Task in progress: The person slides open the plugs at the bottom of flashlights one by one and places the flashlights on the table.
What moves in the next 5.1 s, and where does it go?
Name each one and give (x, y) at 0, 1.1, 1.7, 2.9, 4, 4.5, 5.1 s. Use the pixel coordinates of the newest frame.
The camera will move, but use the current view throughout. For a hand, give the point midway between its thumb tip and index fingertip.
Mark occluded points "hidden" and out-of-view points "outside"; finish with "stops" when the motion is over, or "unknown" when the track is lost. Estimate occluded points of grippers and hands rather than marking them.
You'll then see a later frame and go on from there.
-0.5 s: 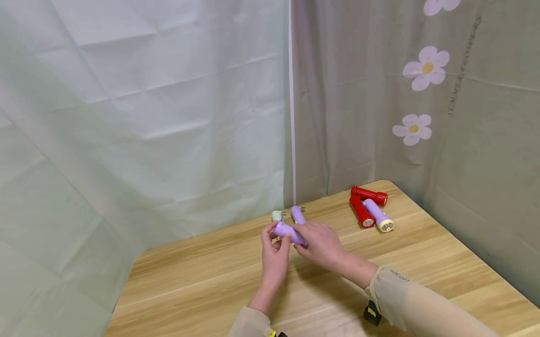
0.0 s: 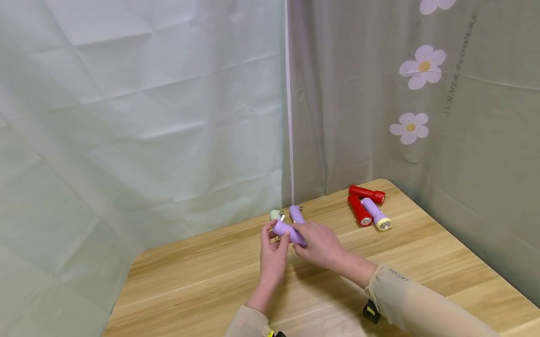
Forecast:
purple flashlight with yellow rim: (290, 234) (309, 210) (322, 203) (318, 212) (322, 215) stops
left hand: (273, 227) (282, 247) (292, 275) (293, 275) (297, 273) (305, 271) (313, 271)
right hand: (283, 237) (302, 217) (316, 212) (310, 219) (317, 209) (361, 199) (366, 212)

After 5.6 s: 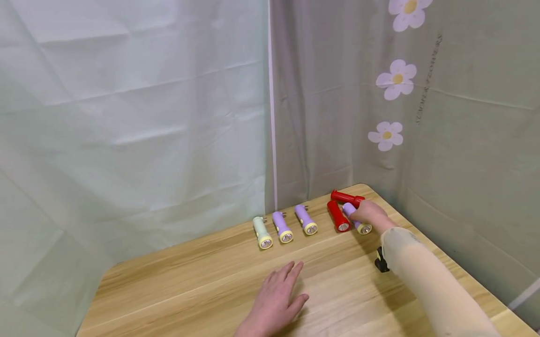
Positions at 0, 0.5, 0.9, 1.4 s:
purple flashlight with yellow rim: (357, 218) (355, 218) (355, 212) (338, 200)
left hand: (296, 279) (295, 281) (293, 281) (284, 280)
right hand: (345, 218) (344, 220) (345, 216) (331, 206)

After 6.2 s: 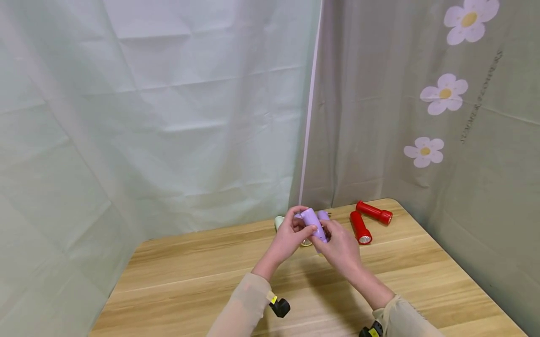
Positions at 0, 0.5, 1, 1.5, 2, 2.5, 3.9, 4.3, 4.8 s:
purple flashlight with yellow rim: hidden (315, 226) (315, 226) (315, 227) (315, 226) (314, 227) (320, 227) (342, 225) (346, 228)

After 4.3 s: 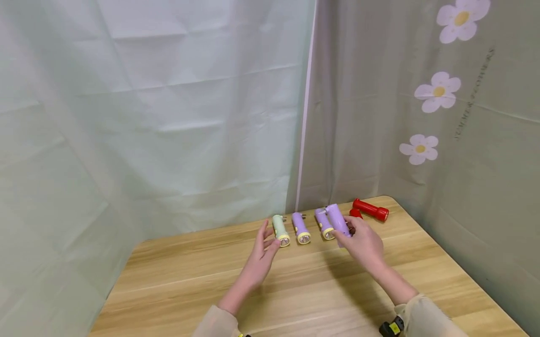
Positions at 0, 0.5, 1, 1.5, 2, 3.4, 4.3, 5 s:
purple flashlight with yellow rim: (338, 223) (342, 226) (348, 248) (349, 256) stops
left hand: (264, 231) (278, 254) (289, 275) (293, 281) (293, 281) (305, 280) (312, 261) (314, 256)
right hand: (328, 227) (333, 230) (338, 248) (339, 256) (338, 257) (367, 240) (361, 220) (350, 219)

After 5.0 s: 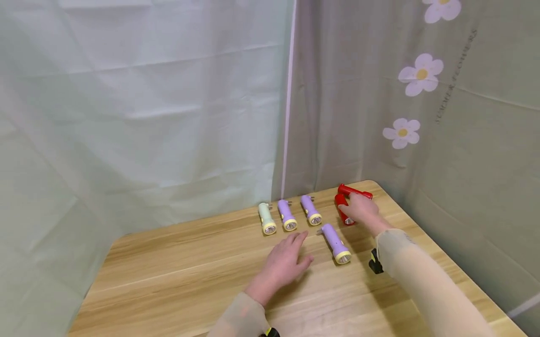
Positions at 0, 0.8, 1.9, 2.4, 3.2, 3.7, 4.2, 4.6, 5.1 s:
red flashlight: (343, 209) (340, 207) (340, 204) (341, 201) (339, 193) (326, 196) (308, 204) (294, 212) (282, 225)
left hand: (301, 244) (305, 248) (302, 248) (297, 249) (282, 244) (270, 235) (262, 227) (259, 222) (255, 222)
right hand: (335, 206) (331, 211) (338, 212) (339, 211) (334, 201) (321, 202) (302, 209) (287, 219) (275, 230)

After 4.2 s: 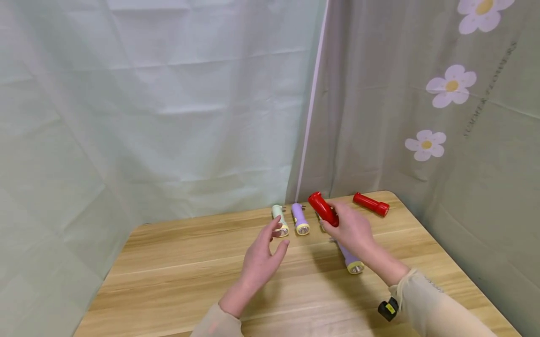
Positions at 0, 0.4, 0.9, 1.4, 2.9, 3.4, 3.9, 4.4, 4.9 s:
red flashlight: (324, 210) (309, 216) (296, 228) (290, 230) (286, 235) stops
right hand: (316, 214) (301, 222) (288, 233) (283, 236) (278, 238) (277, 240) stops

